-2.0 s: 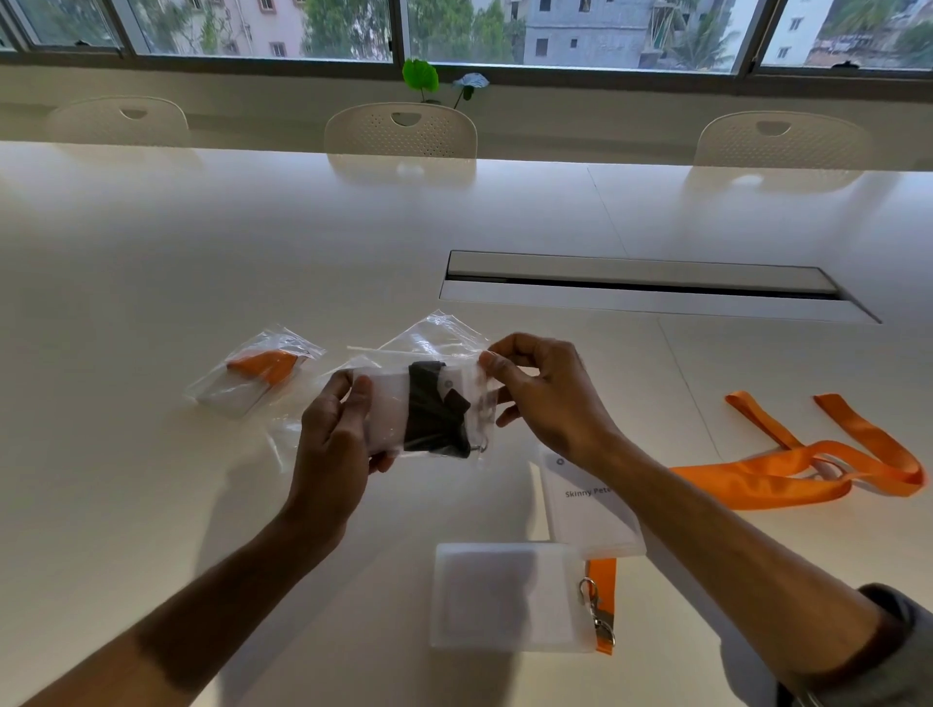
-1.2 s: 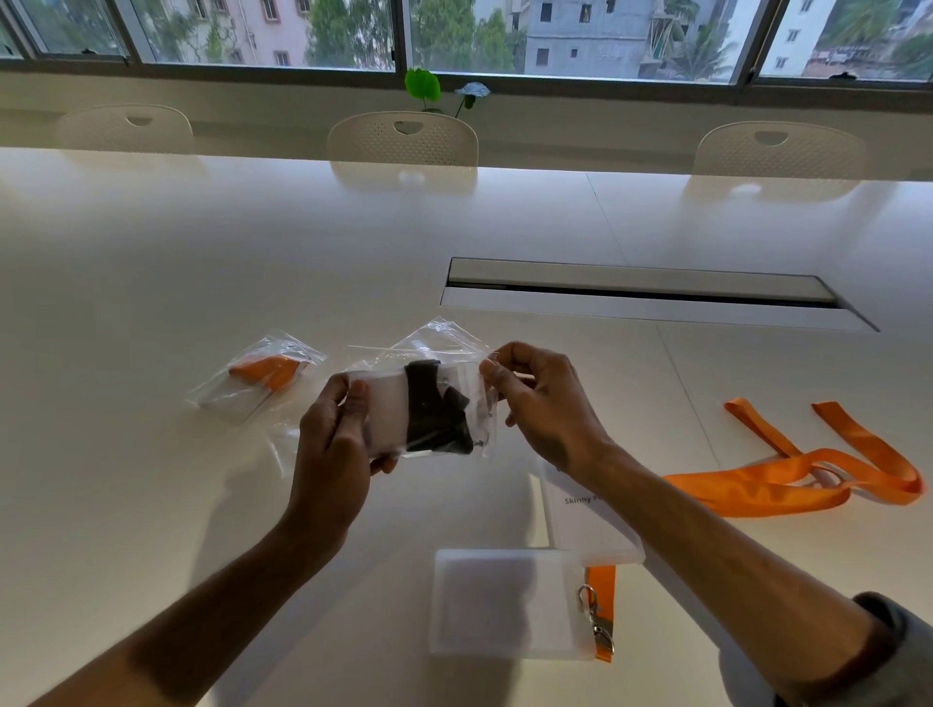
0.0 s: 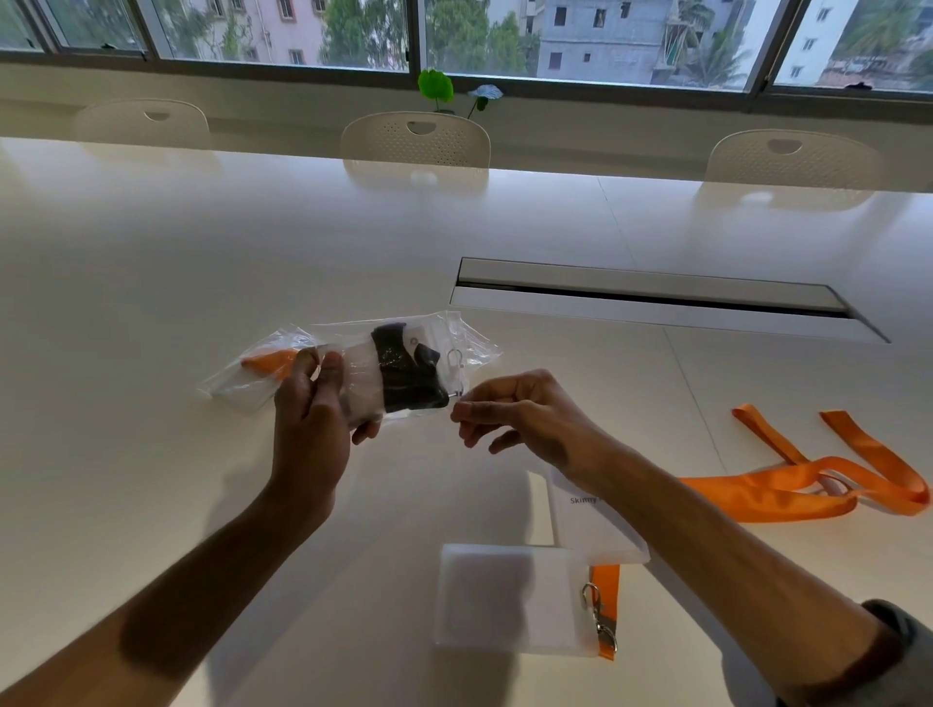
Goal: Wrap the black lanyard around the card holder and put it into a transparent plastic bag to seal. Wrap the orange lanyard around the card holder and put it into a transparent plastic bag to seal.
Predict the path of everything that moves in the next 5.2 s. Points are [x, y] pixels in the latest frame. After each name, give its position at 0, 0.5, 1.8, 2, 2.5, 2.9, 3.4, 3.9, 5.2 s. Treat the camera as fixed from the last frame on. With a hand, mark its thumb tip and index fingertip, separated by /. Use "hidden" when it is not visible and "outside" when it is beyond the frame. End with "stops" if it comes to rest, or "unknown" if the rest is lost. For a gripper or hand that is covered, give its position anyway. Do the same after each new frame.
bagged card holder with black lanyard: [385, 372] [393, 376] [263, 390] [266, 393] [266, 380] [256, 369] stops
card holder with orange lanyard: [516, 599] [516, 599] [516, 599] [516, 599] [513, 587] [491, 551] [511, 396] [472, 117] [624, 217]
left hand: [335, 353]/[352, 361] [342, 357]/[357, 367] [223, 377]/[206, 414] [237, 372]/[199, 355] [305, 391]/[281, 347] [332, 385]/[300, 336] [462, 379]/[465, 340] [420, 136]/[415, 125] [558, 221]/[537, 180]
right hand: [461, 408]/[453, 415] [465, 399]/[463, 407] [456, 479]/[464, 443] [462, 490]/[470, 449] [496, 654]/[469, 517] [489, 622]/[464, 499] [519, 451]/[510, 337] [631, 212]/[589, 247] [591, 291]/[571, 253]

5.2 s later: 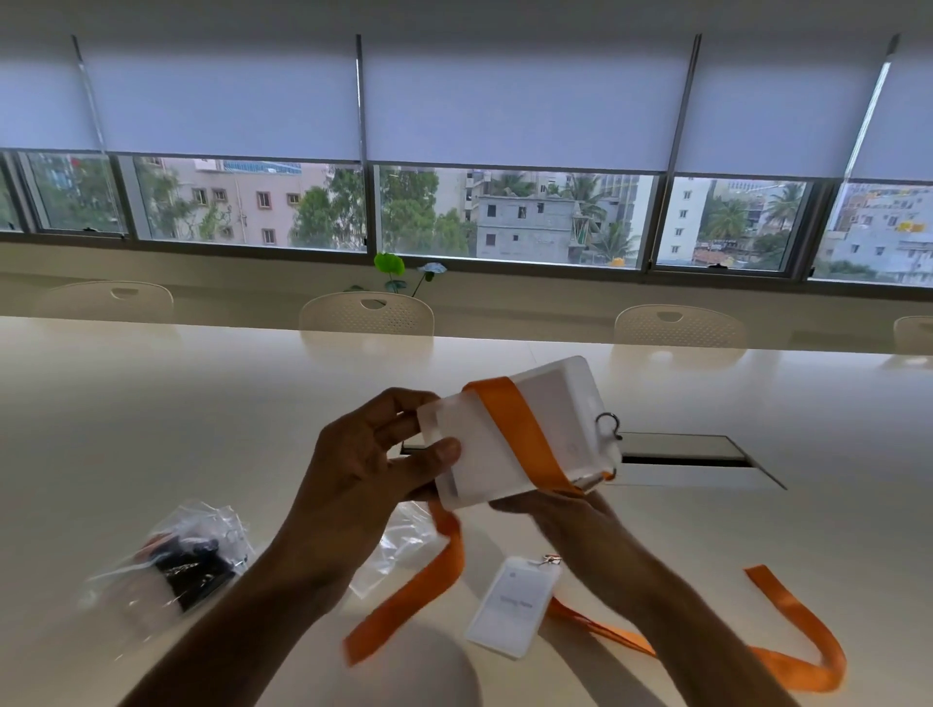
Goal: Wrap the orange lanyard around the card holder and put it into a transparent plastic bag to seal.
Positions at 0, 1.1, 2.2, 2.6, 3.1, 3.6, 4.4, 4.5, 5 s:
card holder with orange lanyard: [518, 433] [496, 512] [443, 421] [438, 596] outside outside outside [406, 701] outside
left hand: [459, 450]/[446, 409] [471, 506]/[475, 471] [410, 433]/[388, 405] [421, 620]/[413, 530] outside/[410, 681] outside/[413, 674] [384, 688]/[397, 683] [387, 676]/[399, 648] [416, 556]/[367, 510]
right hand: [497, 497]/[476, 467] [583, 422]/[545, 404] [482, 479]/[450, 501] [478, 568]/[490, 580] [423, 626]/[422, 634] [422, 651]/[423, 640] outside/[385, 698] [387, 706]/[398, 665] [479, 512]/[485, 501]

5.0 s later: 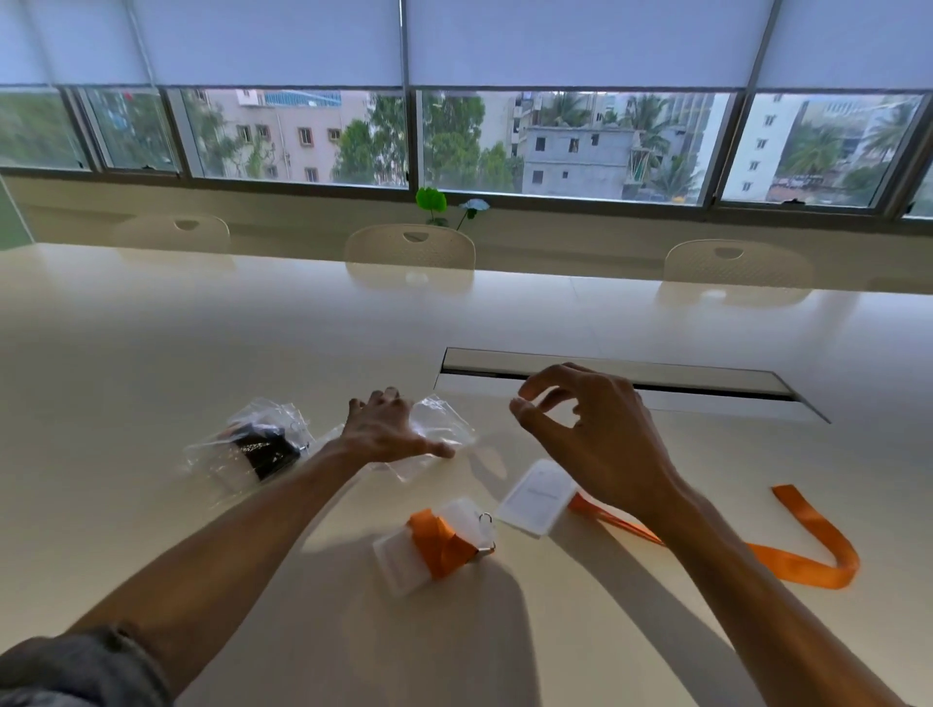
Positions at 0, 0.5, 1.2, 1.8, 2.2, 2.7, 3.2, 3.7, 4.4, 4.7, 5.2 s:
card holder with orange lanyard: [433, 545] [433, 545] [433, 545] [439, 545] [466, 498] [472, 462] [450, 495] [414, 525] [405, 533] [395, 518] [373, 539]
transparent plastic bag: [424, 437] [481, 426] [447, 467] [382, 522] [372, 499] [380, 504] [391, 517] [410, 528] [409, 529] [398, 516] [375, 541]
left hand: [455, 451]/[411, 413] [508, 462]/[489, 387] [481, 506]/[462, 431] [424, 561]/[410, 466] [403, 528]/[386, 446] [416, 543]/[398, 456] [434, 558]/[412, 469] [450, 571]/[422, 478] [454, 554]/[423, 468] [450, 542]/[403, 449] [397, 481]/[395, 479]
right hand: [514, 397]/[519, 392] [540, 398]/[520, 394] [479, 452]/[464, 433] [456, 585]/[446, 498] [475, 543]/[478, 455] [484, 485]/[489, 424] [467, 514]/[459, 454] [431, 538]/[446, 473] [433, 511]/[425, 518] [426, 499]/[421, 518] [424, 518]/[419, 491]

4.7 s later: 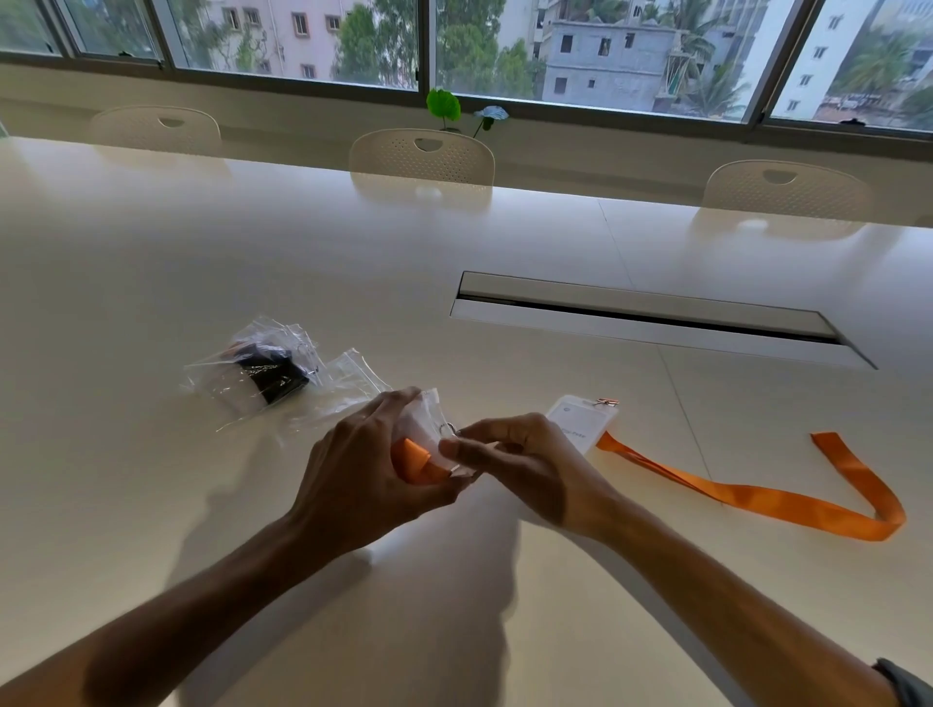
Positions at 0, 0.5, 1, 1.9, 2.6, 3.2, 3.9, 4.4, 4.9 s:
card holder with orange lanyard: [417, 456] [393, 478] [390, 487] [399, 478] [401, 470] [404, 472] [438, 342] [376, 370] [376, 374]
transparent plastic bag: [417, 452] [393, 477] [390, 487] [399, 478] [401, 470] [404, 471] [440, 341] [378, 369] [376, 372]
transparent plastic bag: [334, 388] [334, 388] [334, 388] [334, 388] [334, 388] [334, 388] [339, 426] [409, 473] [432, 463]
left hand: [474, 482]/[421, 380] [417, 415]/[414, 412] [417, 411]/[408, 412] [397, 403]/[400, 412] [378, 386]/[387, 397] [378, 389]/[388, 401] [415, 464]/[421, 430] [469, 528]/[482, 495] [463, 512]/[468, 474]
right hand: [450, 436]/[441, 455] [448, 457]/[440, 426] [449, 458]/[438, 457] [465, 443]/[467, 410] [463, 432]/[462, 444] [460, 435]/[458, 427] [471, 327]/[487, 312] [392, 360]/[420, 347] [542, 390]/[558, 365]

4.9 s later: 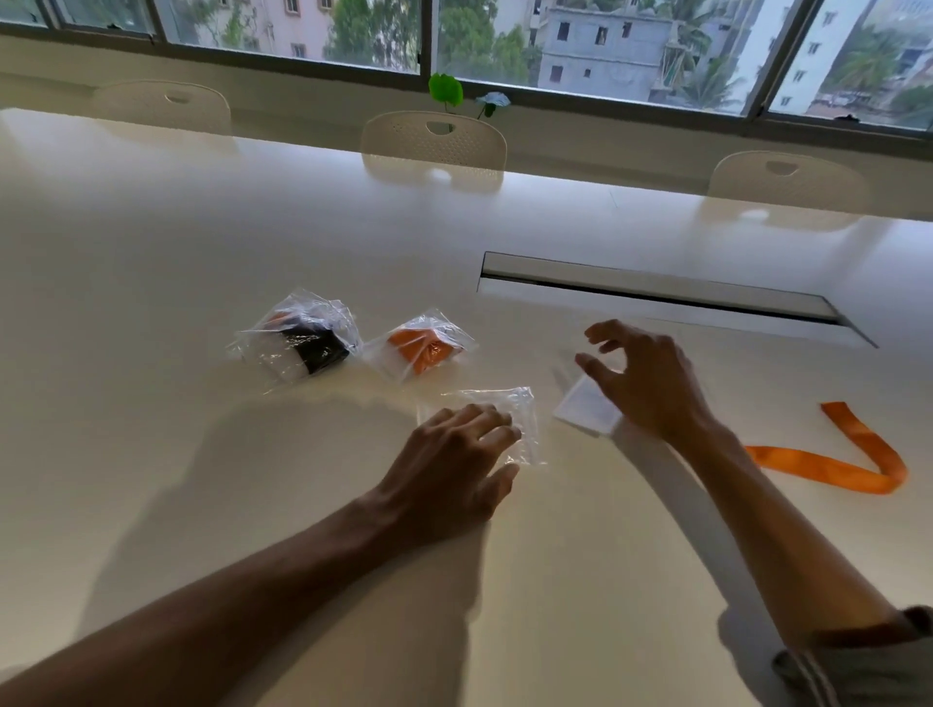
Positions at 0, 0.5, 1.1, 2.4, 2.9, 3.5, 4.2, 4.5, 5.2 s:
labeled card holder with orange lanyard: [592, 401] [587, 396] [612, 375] [632, 205] [722, 307] [689, 220] [605, 158] [637, 203] [701, 243]
left hand: [514, 466]/[515, 434] [565, 442]/[534, 405] [597, 377]/[599, 358] [635, 205]/[629, 173] [719, 269]/[737, 242] [661, 213]/[655, 179] [588, 157]/[571, 121] [615, 197]/[623, 156] [677, 227]/[671, 186]
right hand: [582, 357]/[595, 336] [598, 444]/[617, 355] [626, 423]/[656, 328] [640, 255]/[621, 280] [809, 177]/[813, 214] [713, 233]/[716, 206] [696, 225]/[676, 269] [797, 175]/[738, 224] [742, 240]/[719, 219]

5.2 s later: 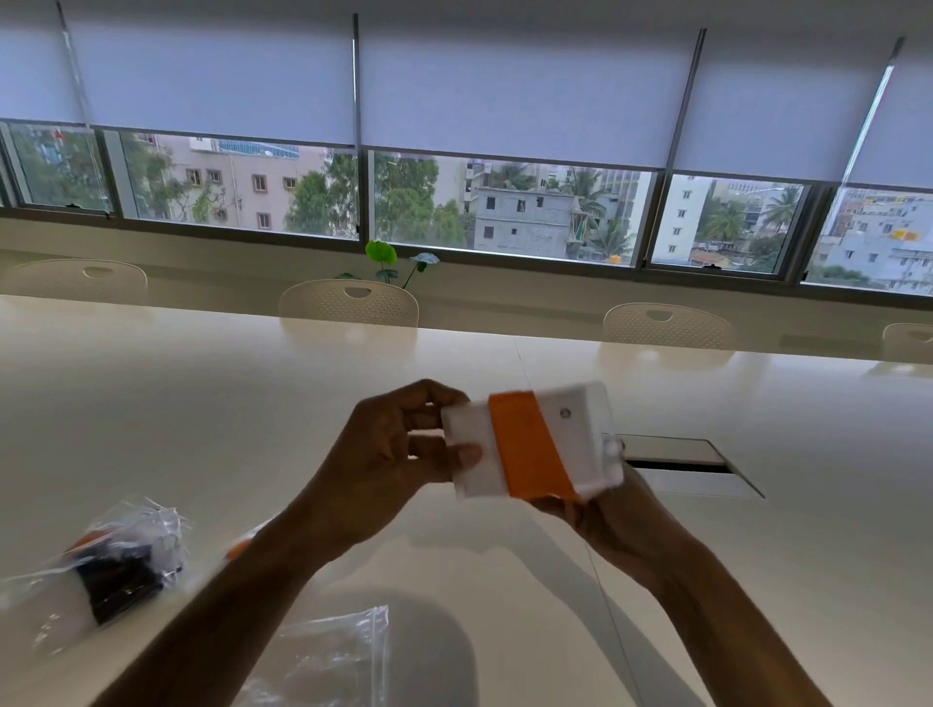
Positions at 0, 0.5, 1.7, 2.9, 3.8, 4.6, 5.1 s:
labeled card holder with orange lanyard: [532, 442] [468, 554] outside outside outside [491, 655] [495, 653]
transparent plastic bag: [313, 663] [313, 663] [313, 663] [313, 663] [313, 663] [313, 663] [304, 680]
left hand: [473, 452]/[466, 407] [443, 567]/[428, 533] outside/[480, 684] [428, 699]/[441, 702] [423, 692]/[437, 700] outside/[451, 660] outside/[321, 608]
right hand: [544, 458]/[523, 433] [509, 601]/[510, 614] [484, 654]/[504, 591] outside outside [485, 669]/[481, 614] [496, 650]/[496, 612]

